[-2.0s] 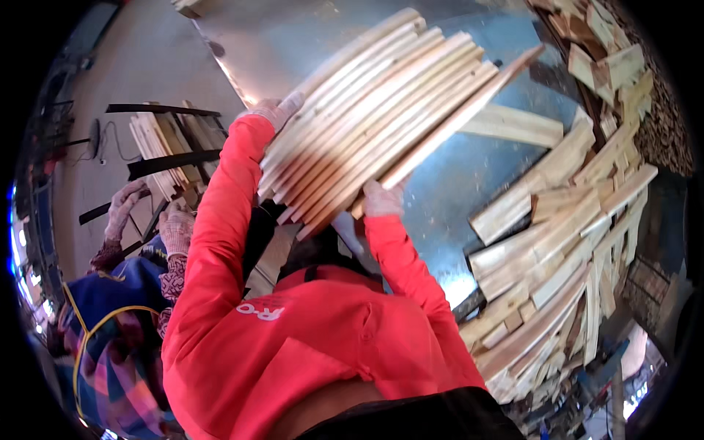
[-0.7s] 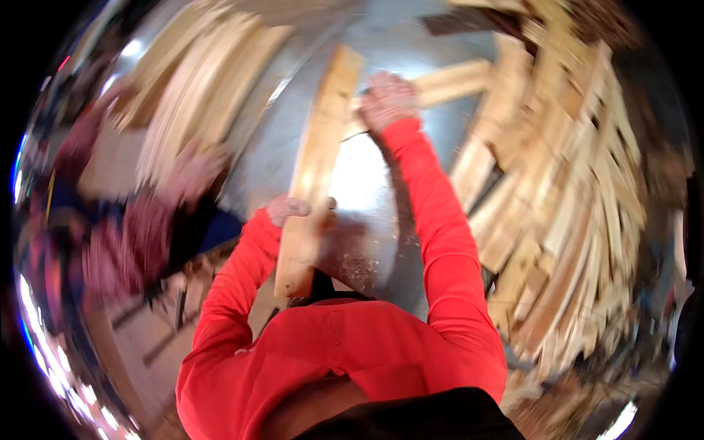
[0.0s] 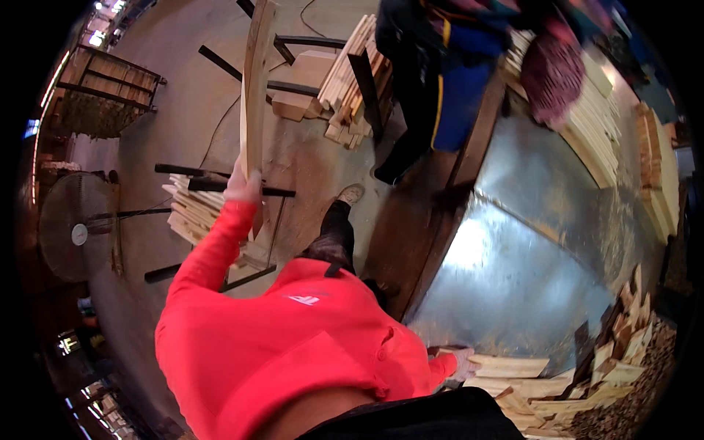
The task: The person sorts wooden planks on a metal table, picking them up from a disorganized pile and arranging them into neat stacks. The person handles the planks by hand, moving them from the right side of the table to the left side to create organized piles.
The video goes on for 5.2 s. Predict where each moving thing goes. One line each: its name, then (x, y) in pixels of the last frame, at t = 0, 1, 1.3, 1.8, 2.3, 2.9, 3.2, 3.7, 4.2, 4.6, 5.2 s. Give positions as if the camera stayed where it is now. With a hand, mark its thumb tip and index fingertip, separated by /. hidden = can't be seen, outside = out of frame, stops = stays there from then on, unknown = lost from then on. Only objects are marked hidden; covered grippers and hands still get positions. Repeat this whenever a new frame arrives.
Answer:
pale wooden plank with a bark edge: (497, 365) (485, 341) (485, 346) (494, 348) (485, 349) (262, 123) (233, 48) (342, 63) hidden hidden hidden
wide brown-streaked plank: (519, 387) (519, 387) (519, 387) (502, 381) (478, 373) (482, 354) (480, 362) (480, 369) (460, 344) (432, 406) (394, 291)
left hand: (256, 170)/(247, 149) (372, 202)/(379, 218) (435, 330)/(430, 337) (442, 324)/(457, 318) (445, 343)/(453, 331) (217, 207)/(217, 196) (218, 114)/(213, 106) (327, 107)/(323, 100) (323, 186)/(332, 185) (457, 405)/(463, 393) (355, 354)/(375, 341)
right hand: (474, 348)/(481, 366) (440, 349)/(453, 349) (474, 363)/(483, 374) (482, 375)/(490, 376) (442, 382)/(449, 358) (437, 358)/(444, 353) (426, 358)/(433, 359) (432, 359)/(439, 364) (417, 356)/(427, 351) (362, 403)/(382, 397) (377, 361)/(395, 356)

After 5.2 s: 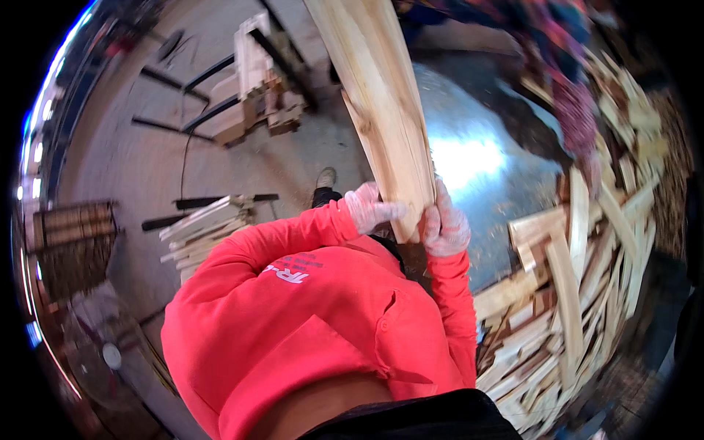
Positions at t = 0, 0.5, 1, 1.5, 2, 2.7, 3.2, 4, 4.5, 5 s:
wide brown-streaked plank: (382, 104) (226, 66) (502, 33) hidden hidden hidden hidden hidden hidden hidden
wide pale wooden plank: (570, 294) (570, 294) (570, 294) (570, 294) (567, 299) (550, 240) (555, 269) (555, 302) (519, 354) (548, 320)
reddish-brown wooden plank: hidden hidden hidden (602, 270) (602, 270) (588, 279) (559, 280) (566, 320) (549, 372) (586, 339)
whitish plank with small knots: hidden hidden hidden hidden hidden (523, 409) (523, 409) (523, 409) (505, 399) outside
left hand: (402, 207)/(412, 189) (239, 78)/(252, 72) (337, 100)/(368, 65) (491, 206)/(497, 186) (531, 233)/(538, 217) (513, 262)/(511, 256) (525, 282)/(518, 286) (508, 331)/(509, 318) (495, 356)/(492, 354) (525, 331)/(522, 325)
right hand: (430, 206)/(438, 181) (277, 72)/(283, 80) (432, 136)/(436, 128) (638, 167)/(639, 173) (544, 296)/(566, 267) (563, 293)/(579, 307) (535, 296)/(532, 295) outside (491, 388)/(485, 388) (509, 436)/(508, 434)

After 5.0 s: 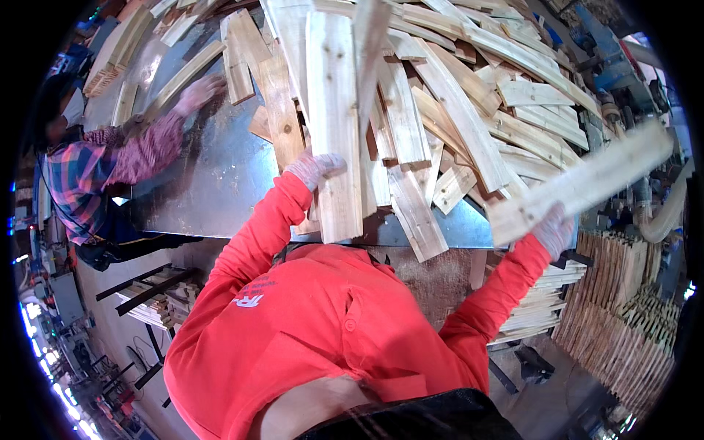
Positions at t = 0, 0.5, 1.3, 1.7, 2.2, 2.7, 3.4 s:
wide pale wooden plank: (334, 123) (322, 139) (219, 134) (211, 151) (203, 152) (170, 145) (159, 154)
reddish-brown wooden plank: (371, 55) (344, 95) (294, 137) (226, 141) (216, 137) (185, 141) (171, 150)
golden plank with dark knots: (284, 119) (284, 119) (284, 119) (284, 119) (284, 119) (269, 90) (212, 126)
left hand: (339, 160)/(343, 159) (343, 170)/(340, 161) (219, 192)/(199, 180) (222, 197)/(197, 177) (204, 165)/(200, 167) (178, 199)/(161, 185) (231, 167)/(230, 163)
right hand: (548, 193)/(550, 191) (359, 186)/(364, 164) (330, 233)/(342, 194) (235, 214)/(240, 205) (211, 188)/(225, 165) (297, 169)/(309, 129) (301, 16)/(317, 1)

